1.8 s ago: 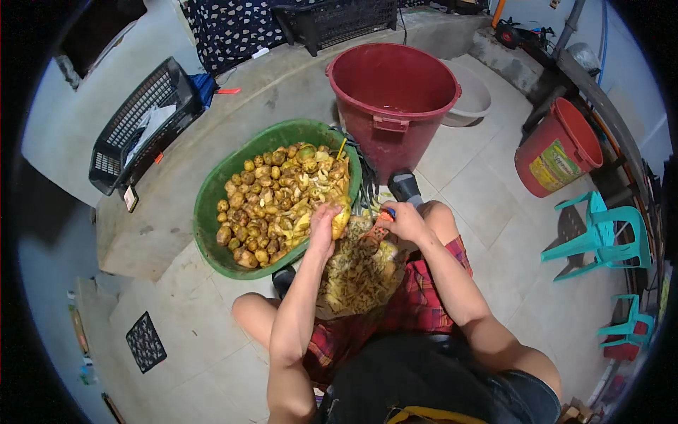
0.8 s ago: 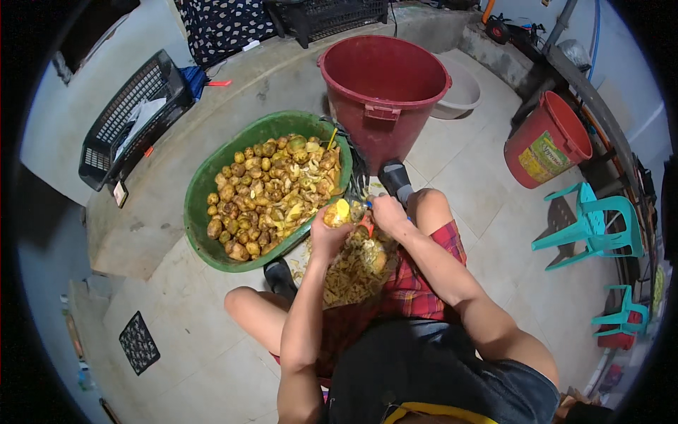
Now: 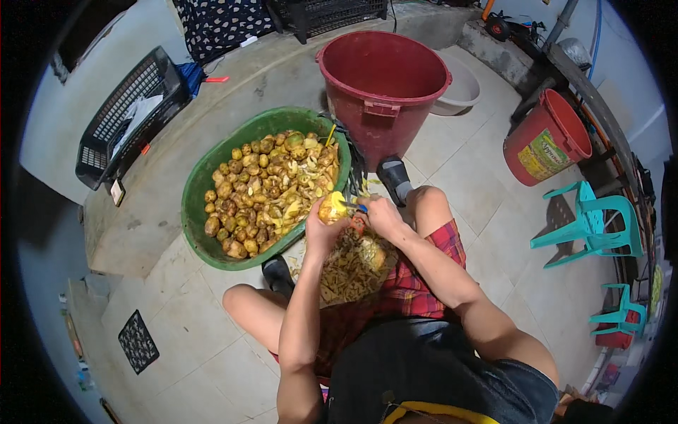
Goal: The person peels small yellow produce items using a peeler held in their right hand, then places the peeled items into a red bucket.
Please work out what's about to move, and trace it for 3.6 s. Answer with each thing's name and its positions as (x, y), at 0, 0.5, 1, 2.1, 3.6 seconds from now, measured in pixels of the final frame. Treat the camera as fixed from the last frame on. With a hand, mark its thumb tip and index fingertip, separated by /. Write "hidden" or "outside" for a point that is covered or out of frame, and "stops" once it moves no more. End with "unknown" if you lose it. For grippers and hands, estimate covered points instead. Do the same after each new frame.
yellow oblong potato: (333, 208) (341, 213) (335, 211) (336, 215) (353, 168)
blue-handled knife: (358, 207) (365, 195) (349, 221) (353, 213) (361, 195)
left hand: (350, 219)/(331, 198) (352, 226)/(335, 205) (348, 222)/(335, 206) (346, 223)/(337, 212) (312, 213)/(313, 210)
right hand: (361, 214)/(360, 203) (370, 204)/(374, 200) (360, 219)/(357, 209) (361, 222)/(361, 218) (363, 205)/(366, 199)

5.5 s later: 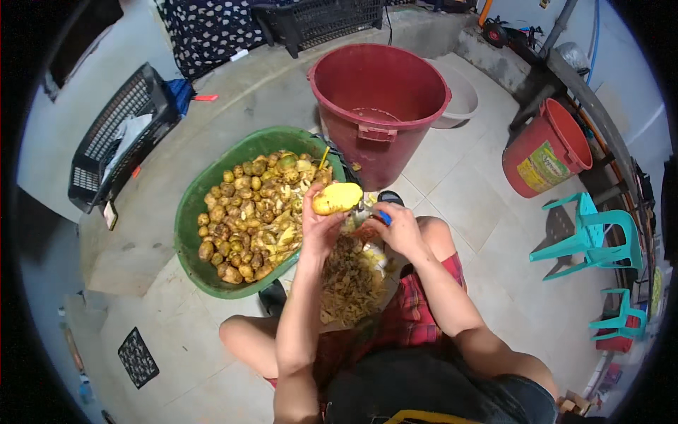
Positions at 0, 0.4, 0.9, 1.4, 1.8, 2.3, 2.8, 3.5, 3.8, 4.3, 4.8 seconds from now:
yellow oblong potato: (337, 198) (314, 237) (310, 243) (324, 244) (322, 238) (313, 239) (309, 238) (302, 238) (316, 247) (312, 242) (297, 241)
blue-handled knife: (381, 215) (353, 235) (349, 242) (342, 230) (341, 222) (344, 234) (337, 243) (338, 243) (338, 223) (332, 226) (316, 246)
orange peeler: (366, 232) (340, 253) (336, 259) (346, 245) (343, 242) (340, 254) (336, 262) (329, 271) (332, 263) (337, 248) (329, 265)
left hand: (344, 215)/(322, 185) (301, 264)/(301, 215) (320, 265)/(304, 220) (337, 265)/(318, 227) (332, 260)/(316, 224) (322, 258)/(309, 223) (318, 261)/(309, 223) (312, 258)/(299, 222) (319, 268)/(311, 227) (314, 262)/(303, 225) (303, 264)/(295, 225)
right hand: (372, 221)/(377, 207) (340, 243)/(343, 228) (336, 251)/(336, 234) (346, 239)/(340, 227) (346, 237)/(340, 226) (343, 244)/(343, 235) (337, 250)/(335, 236) (340, 262)/(333, 244) (343, 228)/(342, 224) (341, 235)/(340, 228) (331, 253)/(333, 239)

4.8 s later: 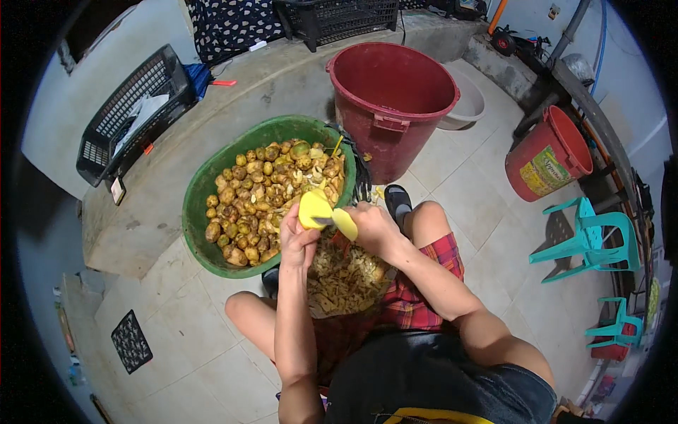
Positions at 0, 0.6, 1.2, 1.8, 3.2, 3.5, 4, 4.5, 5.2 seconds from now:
yellow oblong potato: (315, 210) (325, 213) (302, 214) (336, 225) (339, 225) (332, 218) stops
blue-handled knife: (331, 220) (347, 201) (364, 204) (389, 174) (389, 178) (388, 185) (401, 169) (397, 173) (406, 166)
orange peeler: (341, 240) (349, 222) (351, 227) (361, 202) (362, 202) (356, 209) (369, 187) (364, 199) (372, 186)
left hand: (320, 231)/(313, 197) (324, 239)/(323, 197) (289, 235)/(306, 194) (334, 246)/(331, 205) (335, 240)/(335, 204) (326, 228)/(330, 204) (311, 232)/(332, 201) (326, 246)/(338, 202) (318, 237)/(337, 203)
right hand: (345, 227)/(346, 215) (355, 210)/(358, 204) (350, 216)/(356, 205) (364, 183)/(365, 179) (365, 188)/(367, 181) (362, 187)/(365, 182) (372, 176)/(374, 172) (367, 184)/(369, 179) (374, 176)/(376, 172)

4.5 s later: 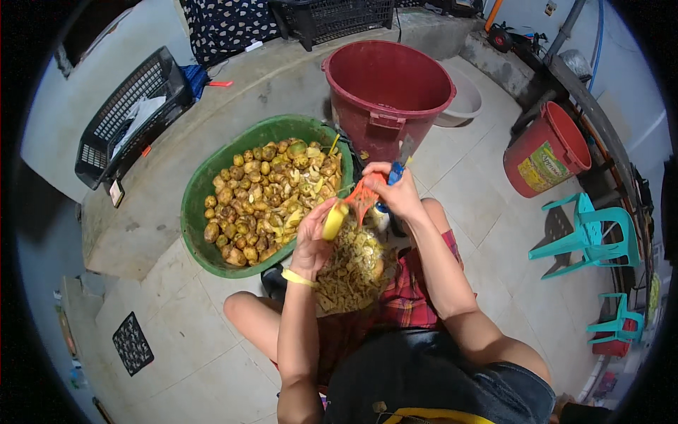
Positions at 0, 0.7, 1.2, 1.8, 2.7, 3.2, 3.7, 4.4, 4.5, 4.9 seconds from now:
yellow oblong potato: (335, 220) (330, 218) (340, 218) (330, 217) (332, 219) (333, 218) (333, 217) (328, 216) (331, 217) (319, 213)
orange peeler: (363, 196) (371, 184) (359, 205) (359, 205) (369, 184) (363, 198) (364, 197) (362, 196) (360, 196) (371, 183)
left hand: (325, 244)/(338, 199) (317, 235)/(337, 200) (334, 234)/(341, 200) (325, 237)/(335, 201) (318, 235)/(338, 201) (318, 239)/(336, 199) (319, 233)/(335, 195) (318, 237)/(334, 197) (321, 237)/(335, 198) (306, 214)/(319, 195)
right hand: (367, 181)/(369, 176) (374, 174)/(376, 169) (366, 183)/(367, 178) (363, 186)/(365, 180) (371, 172)/(372, 168) (366, 182)/(368, 176) (367, 181)/(371, 175) (369, 179)/(370, 175) (368, 179)/(371, 173) (378, 171)/(380, 168)

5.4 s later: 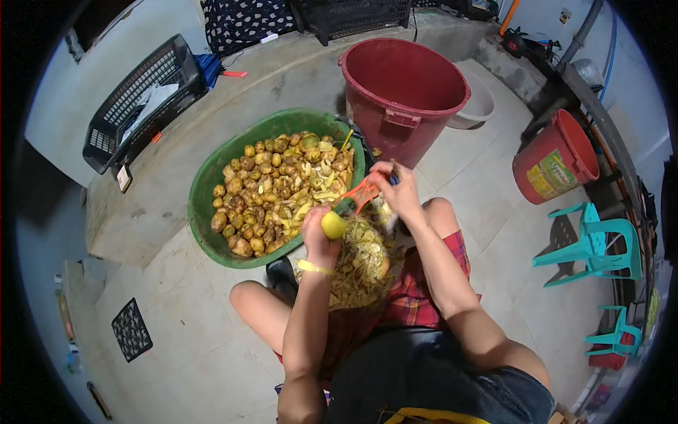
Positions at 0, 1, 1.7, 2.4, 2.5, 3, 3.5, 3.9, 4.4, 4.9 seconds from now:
yellow oblong potato: (333, 225) (333, 218) (356, 228) (358, 230) (357, 232) (357, 231) (357, 226) (361, 233) (340, 216) (336, 214)
blue-handled knife: (393, 176) (407, 175) (405, 163) (392, 165) (399, 162) (397, 157) (402, 159) (400, 170) (411, 166) (407, 171)
orange peeler: (362, 193) (372, 186) (377, 187) (373, 197) (376, 191) (375, 189) (374, 188) (377, 205) (384, 191) (382, 194)
left hand: (319, 210)/(318, 212) (319, 201)/(323, 197) (360, 246)/(362, 233) (359, 249)/(362, 237) (361, 249)/(364, 238) (359, 247)/(365, 235) (363, 248)/(365, 233) (365, 248)/(368, 239) (336, 214)/(348, 197) (312, 204)/(333, 185)
right hand: (370, 180)/(371, 176) (382, 172)/(384, 169) (376, 174)/(377, 170) (369, 184)/(369, 179) (373, 179)/(374, 175) (370, 178)/(372, 173) (373, 172)/(374, 167) (375, 181)/(375, 175) (388, 175)/(389, 172) (385, 179)/(386, 177)

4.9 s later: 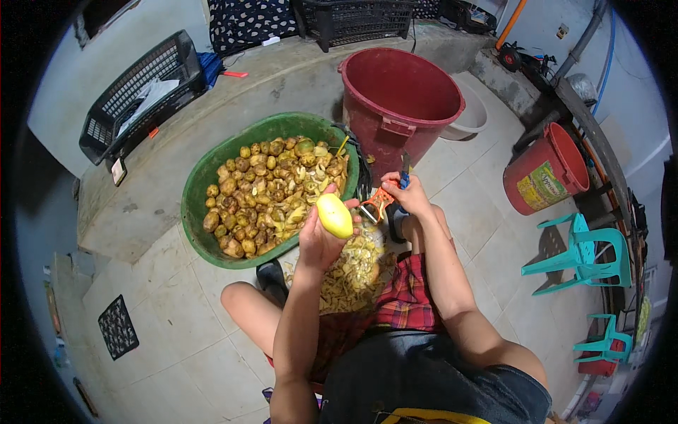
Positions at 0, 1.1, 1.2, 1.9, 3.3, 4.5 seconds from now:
yellow oblong potato: (335, 215) (332, 216) (333, 216) (326, 218) (332, 208) (339, 233)
blue-handled knife: (405, 178) (398, 183) (399, 183) (389, 192) (408, 171) (426, 168)
orange peeler: (379, 199) (375, 205) (375, 205) (360, 211) (375, 187) (393, 178)
left hand: (312, 204)/(333, 187) (338, 223)/(342, 198) (334, 221)/(342, 199) (315, 205)/(327, 205) (317, 200)/(344, 199) (330, 225)/(344, 229)
right hand: (382, 184)/(383, 183) (379, 190)/(380, 190) (379, 190)/(380, 190) (368, 193)/(368, 187) (387, 173)/(388, 170) (404, 166)/(406, 163)

